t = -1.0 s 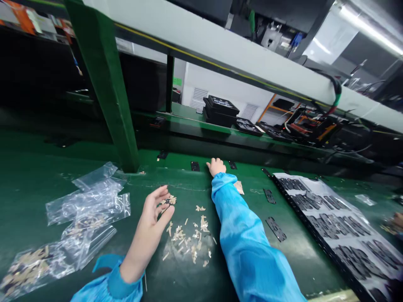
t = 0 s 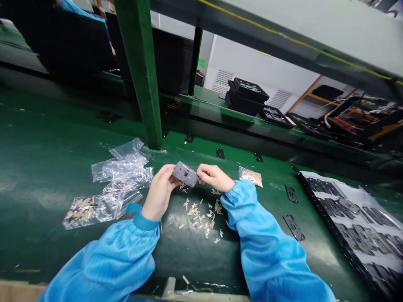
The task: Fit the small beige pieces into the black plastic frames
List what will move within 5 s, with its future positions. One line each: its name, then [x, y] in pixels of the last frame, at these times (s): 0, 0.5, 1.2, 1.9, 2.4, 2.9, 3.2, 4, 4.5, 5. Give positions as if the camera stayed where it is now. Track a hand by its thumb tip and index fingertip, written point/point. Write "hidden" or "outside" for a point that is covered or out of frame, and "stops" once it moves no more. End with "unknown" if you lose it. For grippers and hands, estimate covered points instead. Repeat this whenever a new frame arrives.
black plastic frame: [186, 174] [173, 161] [195, 177] [198, 184] [200, 183] [198, 183] [201, 184] [200, 194] [203, 185] [195, 181]
small beige piece: hidden hidden [195, 180] [199, 183] [201, 186] [198, 186] [201, 188] [198, 190] [199, 185] [201, 190]
left hand: [175, 168]/[179, 170] [171, 168]/[162, 162] [195, 186]/[197, 188] [196, 189]/[197, 195] [196, 190]/[199, 195] [194, 190]/[195, 195] [197, 191]/[198, 197] [196, 191]/[194, 196] [198, 187]/[198, 190] [193, 191]/[198, 192]
right hand: [197, 174]/[201, 179] [190, 180]/[192, 179] [195, 181]/[199, 184] [202, 189]/[200, 193] [202, 190]/[202, 191] [210, 187]/[207, 193] [203, 191]/[201, 193] [205, 192]/[204, 194] [212, 188]/[211, 190] [206, 190]/[209, 194]

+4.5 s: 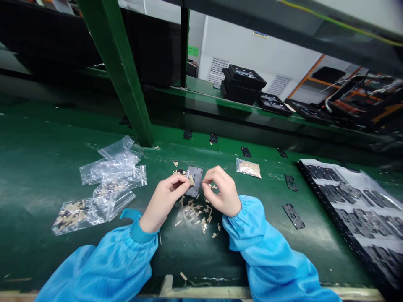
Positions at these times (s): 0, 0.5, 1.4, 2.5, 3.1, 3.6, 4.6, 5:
black plastic frame: [194, 181] [185, 177] stops
left hand: [191, 183]/[191, 186] [185, 187]/[190, 188] [185, 188]/[190, 188] [186, 189]/[191, 188] stops
right hand: [205, 183]/[203, 185] [199, 186]/[202, 189] [198, 190]/[199, 194] [201, 190]/[202, 194] stops

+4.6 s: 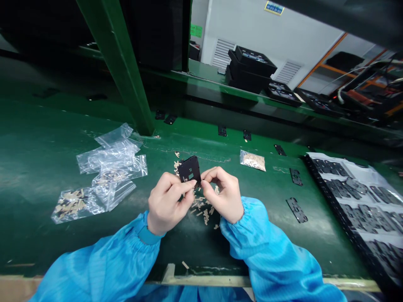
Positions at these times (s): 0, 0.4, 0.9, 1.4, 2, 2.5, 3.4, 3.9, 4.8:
left hand: [190, 184]/[195, 184] [190, 184]/[196, 183] [188, 184]/[194, 183] [188, 184]/[194, 182] [189, 183]/[195, 183] [186, 181]/[192, 180] [182, 180]/[187, 182] [181, 182]/[186, 184] [193, 178]/[190, 179]
right hand: [203, 183]/[206, 187] [203, 182]/[207, 186] [202, 182]/[206, 187] [200, 180]/[205, 184] [200, 181]/[205, 185] [202, 183]/[207, 186] [199, 190]/[205, 192] [196, 191]/[205, 194] [202, 185]/[202, 190]

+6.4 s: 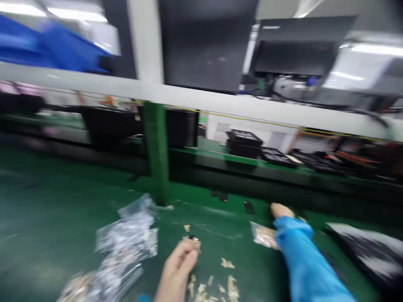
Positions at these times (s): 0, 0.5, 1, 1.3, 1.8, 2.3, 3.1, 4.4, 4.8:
black plastic frame: hidden hidden [209, 245] [206, 245] [207, 245] [208, 247] [210, 250] [209, 274] [200, 246]
small beige piece: hidden hidden [209, 251] [202, 250] hidden hidden [206, 260] [207, 264] [213, 258]
left hand: [199, 251]/[197, 257] [209, 260]/[206, 257] [205, 259]/[207, 262] [203, 255]/[204, 263] [203, 262]/[207, 268] [202, 262]/[204, 270] [201, 263]/[206, 269] [204, 265]/[203, 275] [197, 262]/[201, 263]

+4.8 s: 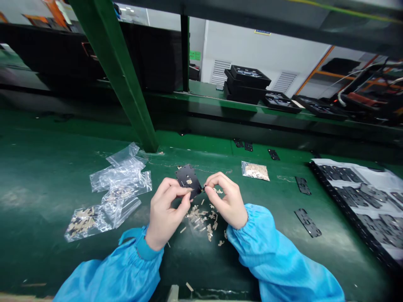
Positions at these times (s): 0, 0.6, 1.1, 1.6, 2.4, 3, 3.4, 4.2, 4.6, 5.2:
black plastic frame: [189, 180] [189, 184] [188, 184] [189, 184] [189, 185] [190, 184] [190, 187] [194, 188] stops
left hand: [187, 193]/[191, 193] [188, 198]/[194, 197] [188, 197]/[194, 197] [187, 199]/[193, 198] [185, 199]/[192, 198] [184, 197]/[189, 197] [183, 197]/[184, 199] stops
right hand: [209, 187]/[210, 194] [206, 191]/[204, 197] [203, 196]/[202, 200] [204, 192]/[207, 196] [204, 192]/[208, 197] [204, 194]/[209, 199] [202, 200]/[204, 201] [205, 199]/[205, 207] [206, 202]/[202, 206] [192, 218]/[201, 206]

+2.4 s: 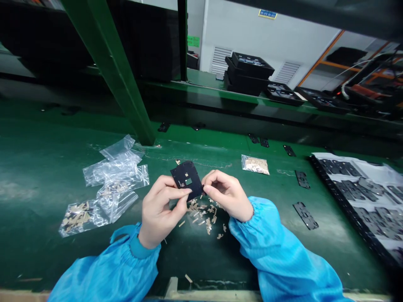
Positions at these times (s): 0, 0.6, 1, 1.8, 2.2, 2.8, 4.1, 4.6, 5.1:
black plastic frame: [187, 180] [189, 179] [188, 182] [193, 184] [194, 184] [194, 187] hidden hidden hidden
left hand: [184, 194]/[190, 193] [182, 191]/[188, 192] [181, 192]/[182, 194] [187, 190]/[182, 195] [189, 189]/[185, 194] [189, 192]/[185, 196] [184, 182]/[180, 190] [186, 179]/[183, 187] [183, 178]/[182, 187]
right hand: [203, 187]/[207, 191] [203, 189]/[209, 194] [201, 196]/[204, 196] [204, 195]/[204, 202] [206, 198]/[201, 201] [190, 214]/[200, 201] [224, 133]/[228, 130] [225, 135]/[228, 132] [230, 130]/[233, 128]

